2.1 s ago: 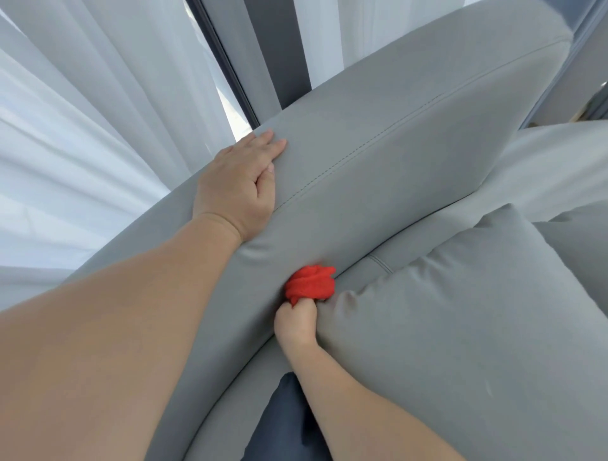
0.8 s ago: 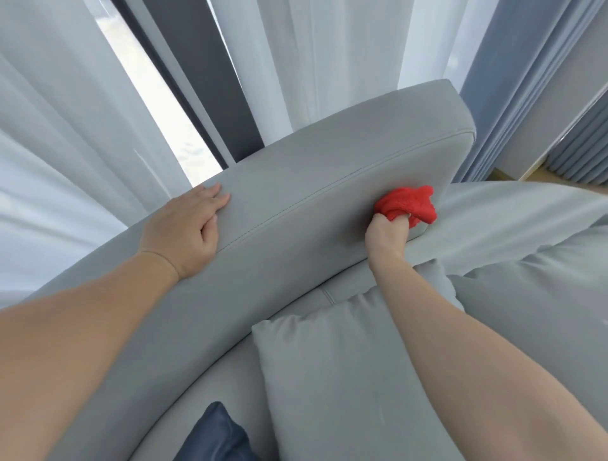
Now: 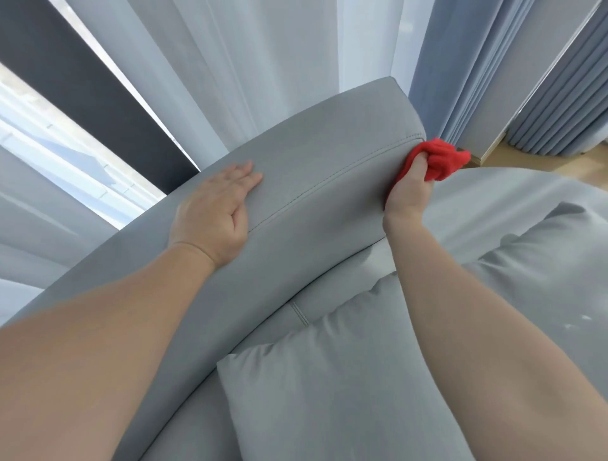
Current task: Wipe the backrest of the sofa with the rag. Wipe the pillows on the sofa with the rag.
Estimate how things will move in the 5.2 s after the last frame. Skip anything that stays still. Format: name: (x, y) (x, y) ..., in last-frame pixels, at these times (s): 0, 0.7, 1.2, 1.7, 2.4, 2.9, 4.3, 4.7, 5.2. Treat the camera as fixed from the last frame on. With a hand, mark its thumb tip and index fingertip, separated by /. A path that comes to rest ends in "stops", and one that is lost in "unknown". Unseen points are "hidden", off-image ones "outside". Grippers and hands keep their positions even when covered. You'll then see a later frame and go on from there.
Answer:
red rag: (437, 160) (353, 264) hidden hidden outside (517, 286) (502, 319) (600, 456) outside
left hand: (235, 198)/(256, 172) (239, 198)/(256, 175) outside unknown
right hand: (417, 151)/(412, 148) (370, 233)/(347, 243) unknown

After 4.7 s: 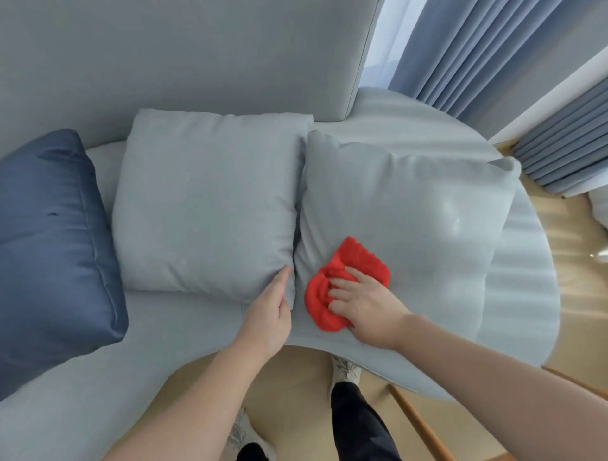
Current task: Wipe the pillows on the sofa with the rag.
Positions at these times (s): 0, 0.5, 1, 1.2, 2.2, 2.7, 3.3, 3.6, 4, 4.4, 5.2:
red rag: (344, 280) (424, 313) (480, 267) (526, 174) outside outside (285, 163) (359, 136) (336, 124) (333, 255) (289, 134)
light gray pillow: (399, 238) (399, 238) (412, 226) (445, 105) outside outside stops
light gray pillow: (209, 202) (209, 202) (209, 202) (209, 202) (209, 202) (209, 202) (212, 207) (288, 190) (310, 196) (315, 192) (314, 193)
left hand: (282, 294)/(288, 264) (334, 260)/(310, 246) (355, 231)/(347, 209) (362, 127)/(350, 105) outside (161, 79)/(157, 81) (139, 164)/(127, 184) (211, 165)/(203, 185) (253, 171)/(230, 191) (264, 170)/(240, 190) (241, 196)/(243, 216)
right hand: (348, 317)/(341, 318) (441, 316)/(442, 306) (487, 250)/(483, 252) (536, 148)/(529, 143) outside outside (284, 150)/(284, 157) (355, 128)/(356, 134) (327, 142)/(316, 130) (348, 283)/(323, 267) (284, 156)/(280, 148)

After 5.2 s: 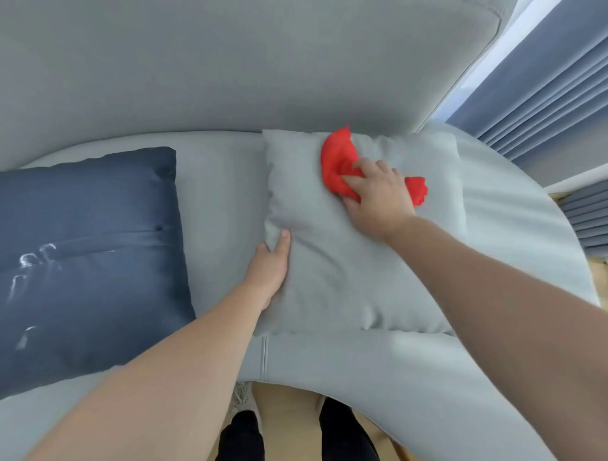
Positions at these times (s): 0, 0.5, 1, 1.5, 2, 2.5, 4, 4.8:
red rag: (353, 171) (315, 236) (296, 311) (426, 239) (302, 80) outside (132, 211) (105, 319)
light gray pillow: (361, 233) (370, 226) (371, 240) (368, 242) (231, 82) outside outside outside
navy blue pillow: (85, 257) (85, 257) (85, 257) (85, 257) (85, 257) (85, 257) (82, 270) (132, 310)
left hand: (286, 228)/(280, 243) (268, 224)/(286, 244) (270, 212)/(286, 236) (318, 218)/(300, 223) outside unknown
right hand: (344, 195)/(338, 183) (340, 260)/(321, 237) (312, 346)/(306, 334) (442, 219)/(437, 227) (344, 36)/(327, 54) outside (137, 185)/(123, 174) (89, 356)/(84, 354)

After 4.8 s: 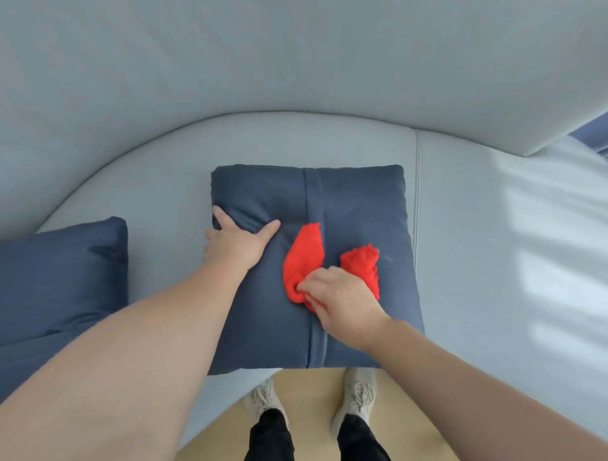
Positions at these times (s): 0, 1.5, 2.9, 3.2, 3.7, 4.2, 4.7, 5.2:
red rag: (323, 267) (272, 188) outside outside outside outside (32, 226) (49, 290)
navy blue pillow: (313, 266) (315, 268) outside hidden outside outside stops
navy blue pillow: (57, 290) (57, 290) (57, 290) (57, 290) (57, 290) (57, 290) (57, 290) (3, 373)
left hand: (277, 221)/(213, 205) (196, 245)/(227, 259) outside unknown
right hand: (311, 299)/(301, 297) (261, 203)/(252, 198) outside unknown

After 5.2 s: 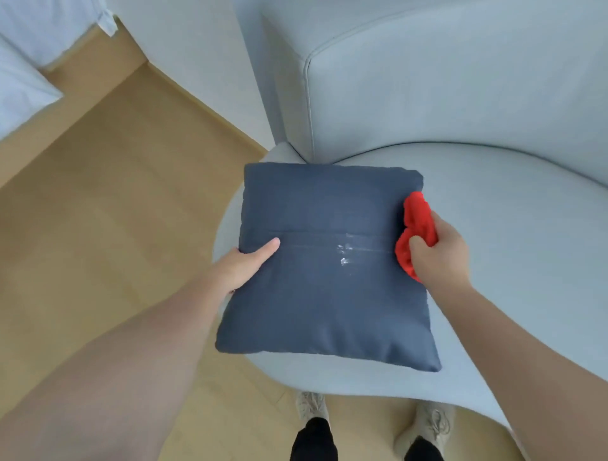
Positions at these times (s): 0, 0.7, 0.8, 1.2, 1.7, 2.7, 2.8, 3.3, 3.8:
red rag: (414, 233) (308, 277) (335, 257) (339, 240) (334, 207) (332, 314) (293, 364) (461, 288) outside
navy blue pillow: (331, 261) (340, 265) (340, 267) (325, 270) (313, 265) (335, 264) (342, 262) (503, 213) hidden
left hand: (279, 237)/(260, 256) (235, 256)/(271, 267) (235, 249)/(268, 260) (245, 250)/(289, 257) (243, 242)/(265, 251) (272, 245)/(278, 251) (278, 247)/(283, 258) (351, 198)/(346, 198) outside
right hand: (421, 246)/(411, 233) (312, 314)/(294, 285) (357, 279)/(336, 256) (327, 277)/(318, 246) (359, 219)/(327, 203) (321, 345)/(305, 319) (293, 402)/(271, 379) (506, 289)/(470, 262) unknown

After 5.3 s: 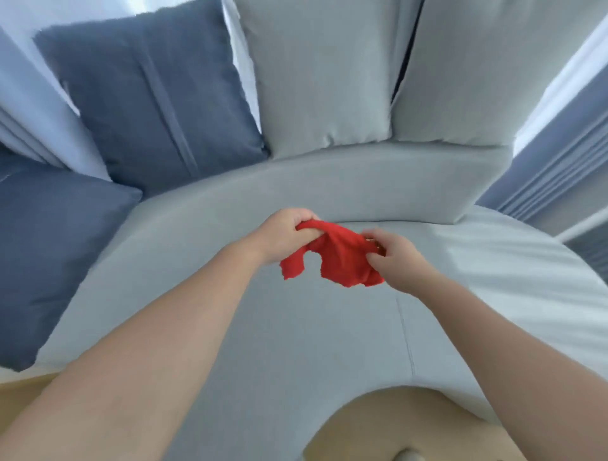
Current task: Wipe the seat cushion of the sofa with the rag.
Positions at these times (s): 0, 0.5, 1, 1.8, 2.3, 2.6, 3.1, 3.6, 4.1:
red rag: (337, 254) (604, 363) outside outside outside outside outside (602, 405) outside
left hand: (325, 233)/(329, 237) (603, 331)/outside outside outside outside outside (566, 312)/(563, 296) stops
right hand: (380, 258)/(357, 249) outside outside outside outside outside (600, 323)/outside (580, 387)/(585, 374) outside

